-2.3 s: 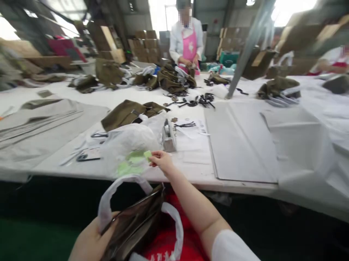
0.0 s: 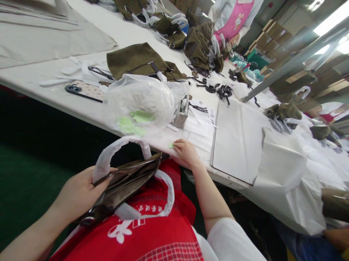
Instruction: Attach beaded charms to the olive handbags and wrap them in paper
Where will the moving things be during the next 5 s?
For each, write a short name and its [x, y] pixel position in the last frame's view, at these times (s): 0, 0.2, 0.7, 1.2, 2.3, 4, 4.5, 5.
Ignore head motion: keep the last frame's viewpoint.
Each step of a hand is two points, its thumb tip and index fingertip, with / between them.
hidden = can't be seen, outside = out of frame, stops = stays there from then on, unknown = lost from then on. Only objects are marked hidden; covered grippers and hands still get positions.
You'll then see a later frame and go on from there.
olive handbag with white-wrapped handles: [123, 187] [123, 188] [125, 190] [114, 198] [122, 190] [138, 175] [137, 190] [137, 205]
left hand: [113, 176]/[114, 172] [113, 175]/[115, 172] [112, 175]/[115, 172] [116, 172]/[118, 171] [115, 188]/[117, 176] [116, 177]/[121, 180] unknown
right hand: [174, 148]/[171, 147] [173, 148]/[171, 147] [174, 145]/[171, 145] [124, 183]/[121, 185] unknown

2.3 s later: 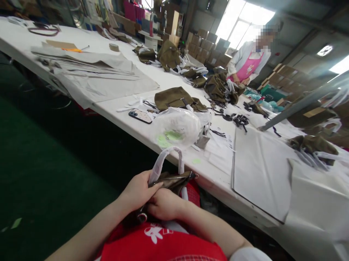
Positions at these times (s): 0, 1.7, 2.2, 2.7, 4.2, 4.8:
olive handbag with white-wrapped handles: [164, 188] [176, 178] [174, 191] [172, 205] [171, 198] [156, 200]
left hand: [160, 184]/[160, 177] [166, 175]/[166, 179] unknown

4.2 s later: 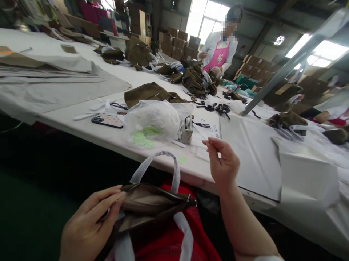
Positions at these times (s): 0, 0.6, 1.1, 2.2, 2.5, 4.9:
olive handbag with white-wrapped handles: [150, 214] [127, 224] [127, 226] [123, 232] [123, 230] [205, 145]
left hand: [121, 201]/[125, 194] [113, 200]/[121, 201] [111, 213]/[118, 206] [111, 213]/[117, 208] [111, 212]/[116, 207] [196, 113]/[191, 115]
right hand: [210, 147]/[210, 140] [132, 200]/[126, 186] [123, 209]/[117, 192] [126, 211]/[118, 195] [125, 209]/[119, 193] [225, 135]/[219, 140]

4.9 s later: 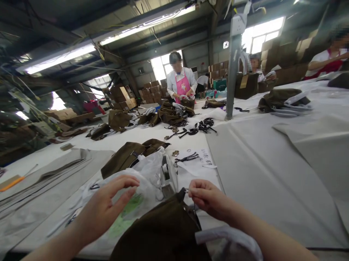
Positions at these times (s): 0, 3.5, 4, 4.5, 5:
olive handbag with white-wrapped handles: [161, 233] [178, 192] [176, 197] [175, 203] [171, 216]
coiled black strap with metal clasps: hidden [202, 128] [203, 133] [203, 139] [204, 146]
left hand: [135, 190]/[138, 188] [198, 137]/[195, 138] unknown
right hand: [187, 193]/[189, 199] [192, 199]/[192, 202] unknown

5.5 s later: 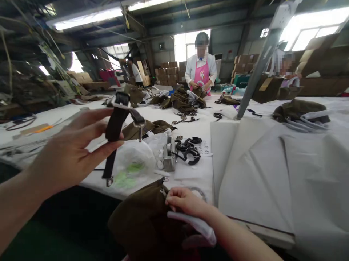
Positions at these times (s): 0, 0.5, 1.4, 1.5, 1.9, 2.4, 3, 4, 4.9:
olive handbag with white-wrapped handles: [150, 223] outside [88, 256] outside [96, 260] [101, 241] [108, 243] [101, 228] [107, 231]
coiled black strap with metal clasps: [119, 120] [104, 207] [156, 182] [158, 183] [157, 182] [141, 187] [142, 188] [134, 189] [134, 189]
left hand: [119, 145]/[126, 135] [91, 233]/[106, 220] [129, 202]/[132, 203] [131, 218]/[137, 212] [136, 211]/[137, 217] [116, 209]/[126, 207] [115, 212]/[126, 205] [114, 201]/[121, 193] [115, 211]/[118, 215]
right hand: [165, 201]/[168, 205] outside [93, 258]/outside [92, 259]/outside [113, 238]/[114, 245] [118, 219]/[116, 225] [118, 224]/[115, 229] [107, 220]/[120, 210] [118, 214]/[126, 214]

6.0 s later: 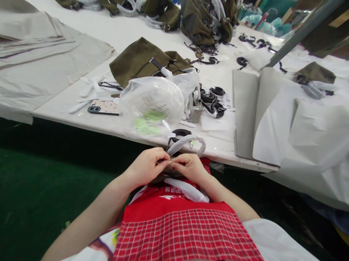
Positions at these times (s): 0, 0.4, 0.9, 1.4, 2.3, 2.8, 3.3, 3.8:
olive handbag with white-wrapped handles: [166, 173] [170, 172] [168, 171] [160, 163] [159, 171] [152, 173] [156, 169] [161, 167]
coiled black strap with metal clasps: [181, 138] [182, 137] [181, 136] [172, 149] [151, 180] [156, 175] [159, 171] hidden
right hand: [171, 165]/[167, 166] [170, 164]/[167, 166] [171, 162]/[169, 168] [184, 174]/[183, 171] [164, 187]/[165, 184] [165, 190]/[165, 187] [170, 182]/[169, 182] [175, 167]/[175, 169]

